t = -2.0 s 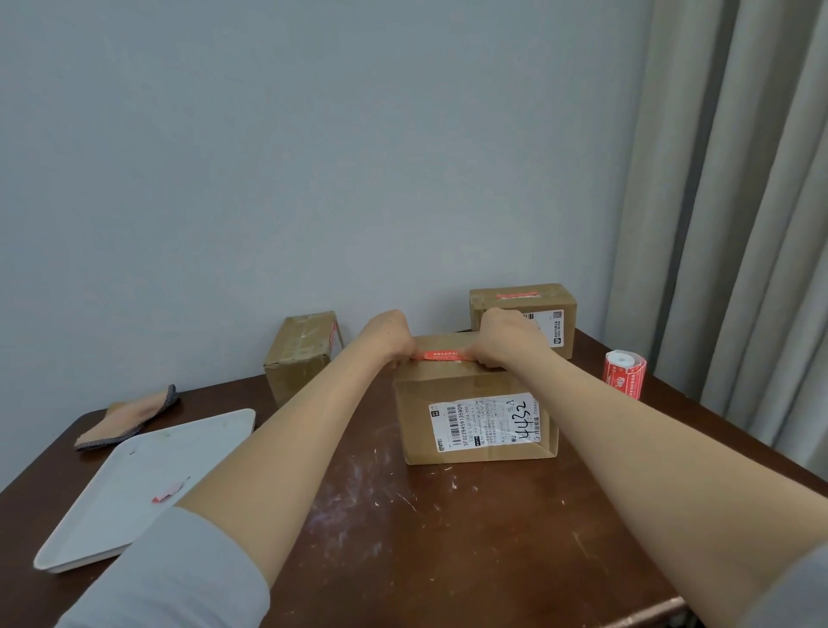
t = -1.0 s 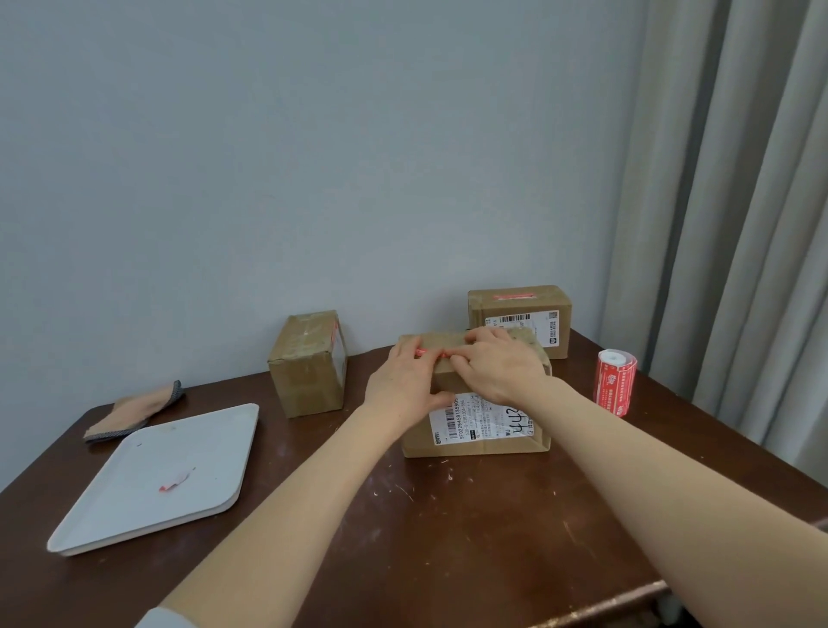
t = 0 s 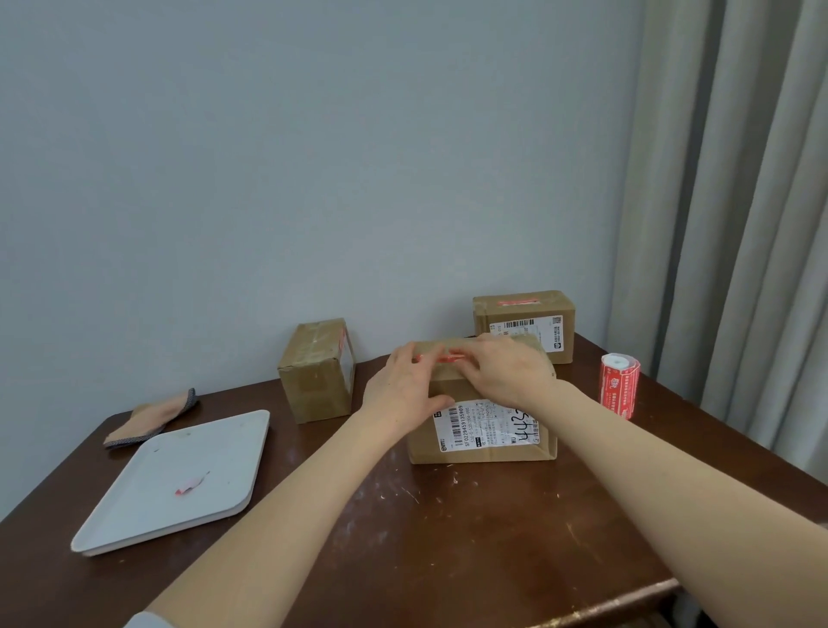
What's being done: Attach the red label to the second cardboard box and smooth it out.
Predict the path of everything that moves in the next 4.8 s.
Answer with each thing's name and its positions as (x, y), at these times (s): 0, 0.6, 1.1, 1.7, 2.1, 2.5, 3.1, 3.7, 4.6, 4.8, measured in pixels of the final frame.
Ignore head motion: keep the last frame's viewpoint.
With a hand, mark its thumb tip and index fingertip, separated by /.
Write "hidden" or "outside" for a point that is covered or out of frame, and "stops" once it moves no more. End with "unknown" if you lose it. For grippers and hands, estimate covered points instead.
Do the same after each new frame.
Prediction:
left hand: (455, 394)/(443, 339) (443, 393)/(433, 355) (437, 394)/(422, 357) (462, 400)/(440, 350) (454, 398)/(428, 345) (453, 397)/(443, 346) (443, 398)/(427, 357) (441, 399)/(432, 350) (451, 401)/(427, 349) (445, 402)/(417, 348)
right hand: (455, 352)/(447, 342) (460, 358)/(476, 377) (467, 354)/(480, 370) (458, 356)/(447, 356) (466, 357)/(479, 374) (449, 360)/(438, 353) (454, 362)/(465, 372) (480, 351)/(465, 352) (475, 358)/(480, 372) (483, 347)/(491, 324)

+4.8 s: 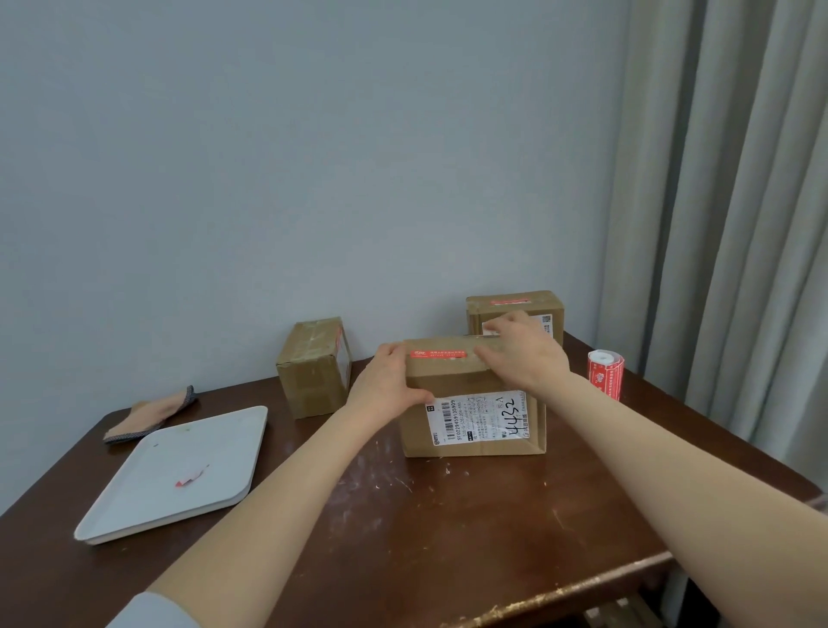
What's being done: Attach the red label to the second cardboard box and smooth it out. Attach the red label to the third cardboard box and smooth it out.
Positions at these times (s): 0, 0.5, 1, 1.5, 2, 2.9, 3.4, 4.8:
cardboard box marked 4432: (472, 399) (464, 390) (454, 355) (451, 358) (420, 338) (424, 332) (427, 323) (427, 323)
taped cardboard box: (313, 366) (313, 366) (313, 366) (313, 366) (313, 366) (313, 366) (314, 361) (476, 394)
red label: (439, 354) (428, 341) (452, 389) (447, 376) (393, 301) (405, 306) stops
red label: hidden hidden hidden hidden hidden hidden (334, 339) (463, 356)
left hand: (438, 395)/(411, 344) (408, 376)/(401, 368) (388, 335)/(390, 337) (384, 336)/(387, 334) (376, 348)/(379, 332) (375, 327)/(350, 295) (332, 352)/(291, 350) (419, 363)/(439, 357)
right hand: (474, 342)/(482, 321) (499, 362)/(539, 337) (513, 328)/(517, 329) (511, 328)/(516, 328) (469, 344)/(474, 324) (452, 340)/(468, 332) (421, 350)/(435, 338) (492, 357)/(505, 345)

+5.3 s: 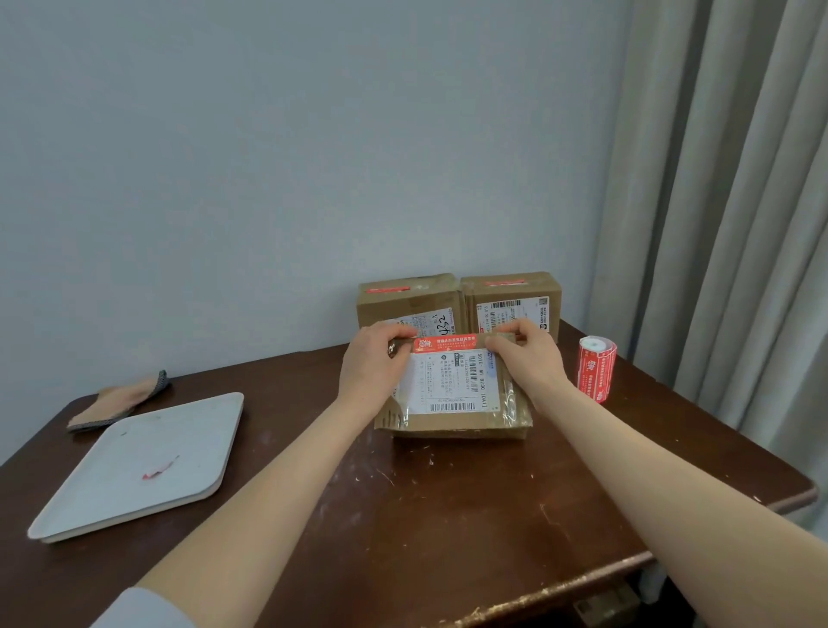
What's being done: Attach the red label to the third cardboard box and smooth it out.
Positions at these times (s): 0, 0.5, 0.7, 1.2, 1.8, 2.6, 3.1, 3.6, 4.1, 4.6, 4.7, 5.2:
left hand: (410, 338)/(417, 327) (411, 341)/(415, 330) (415, 338)/(415, 329) (414, 339)/(414, 336) (415, 341)/(412, 336) (416, 339)/(416, 339) (414, 340)/(414, 334) (420, 337)/(414, 342) (419, 339)/(417, 348) (423, 344)/(420, 356) (423, 343)/(421, 354) (433, 344)/(428, 352)
right hand: (485, 337)/(494, 334) (484, 335)/(480, 334) (493, 335)/(484, 332) (496, 337)/(487, 336) (493, 335)/(491, 347) stops

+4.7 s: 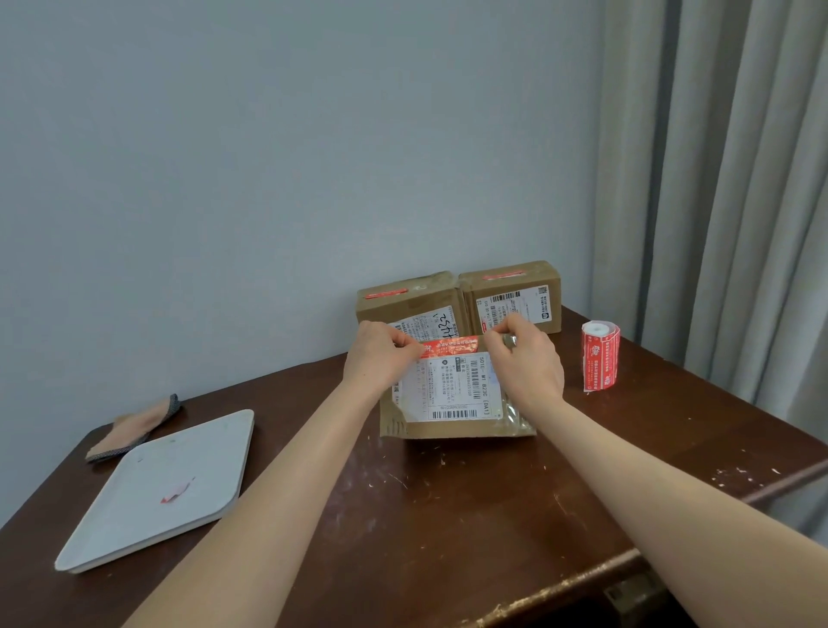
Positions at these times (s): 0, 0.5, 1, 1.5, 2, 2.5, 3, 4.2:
left hand: (424, 344)/(423, 354) (433, 344)/(428, 353) (434, 345)/(428, 350) (435, 346)/(431, 352) (436, 343)/(426, 353) (438, 342)/(422, 325) (433, 341)/(429, 342) (437, 346)/(437, 350)

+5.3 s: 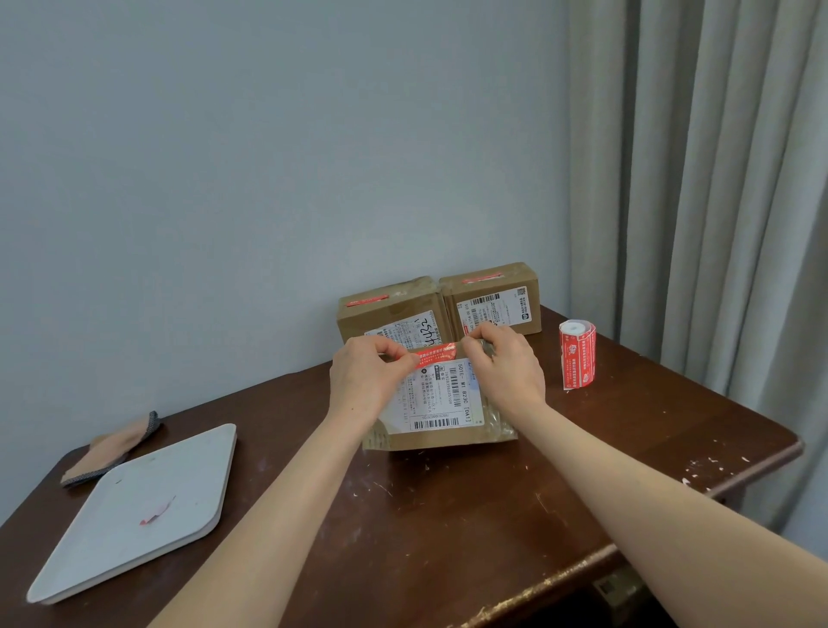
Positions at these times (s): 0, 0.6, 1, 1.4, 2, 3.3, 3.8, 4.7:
red label: (435, 354) (433, 355) (430, 357) (371, 341) (383, 359) (412, 333) (411, 330) (418, 356)
left hand: (422, 350)/(416, 362) (421, 351)/(415, 361) (413, 351)/(409, 361) (368, 346)/(365, 353) (372, 362)/(372, 373) (400, 334)/(393, 334) (398, 338)/(394, 337) (404, 358)/(387, 338)
right hand: (469, 338)/(464, 348) (468, 338)/(464, 349) (469, 338)/(465, 348) (470, 329)/(465, 352) (471, 349)/(464, 317) (434, 330)/(436, 339) (432, 323)/(435, 334) (438, 347)/(457, 356)

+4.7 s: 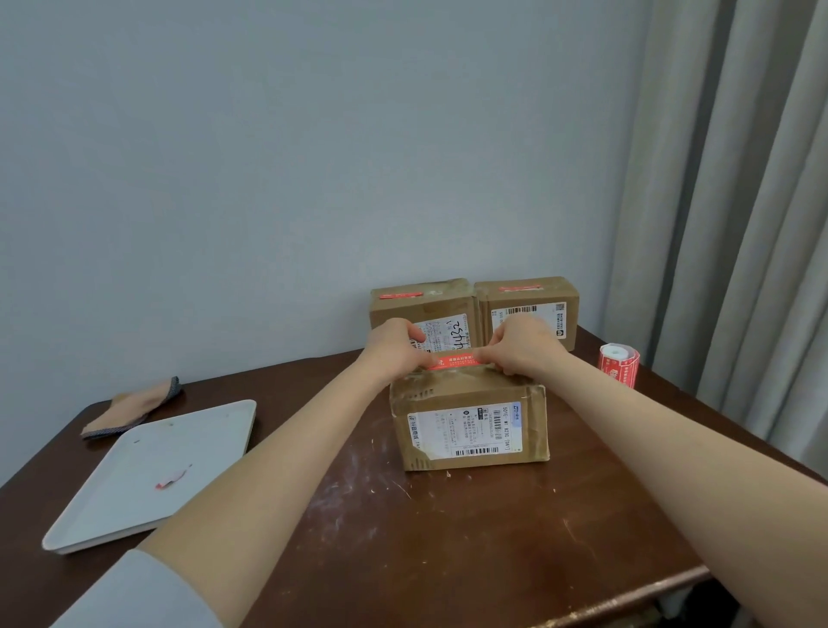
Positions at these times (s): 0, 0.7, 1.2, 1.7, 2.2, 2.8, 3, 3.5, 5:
left hand: (439, 360)/(422, 337) (442, 366)/(425, 342) (446, 373)/(432, 358) (442, 362)/(445, 342) (472, 403)/(454, 359) (465, 407)/(443, 353) (470, 407)/(459, 363) (468, 407)/(453, 362) (469, 414)/(456, 357)
right hand: (475, 353)/(493, 365) (480, 365)/(495, 370) (484, 372)/(500, 374) (493, 343)/(475, 345) (461, 368)/(470, 370) (470, 364)/(476, 367) (460, 372)/(447, 368) (456, 375)/(474, 383) (452, 402)/(452, 363)

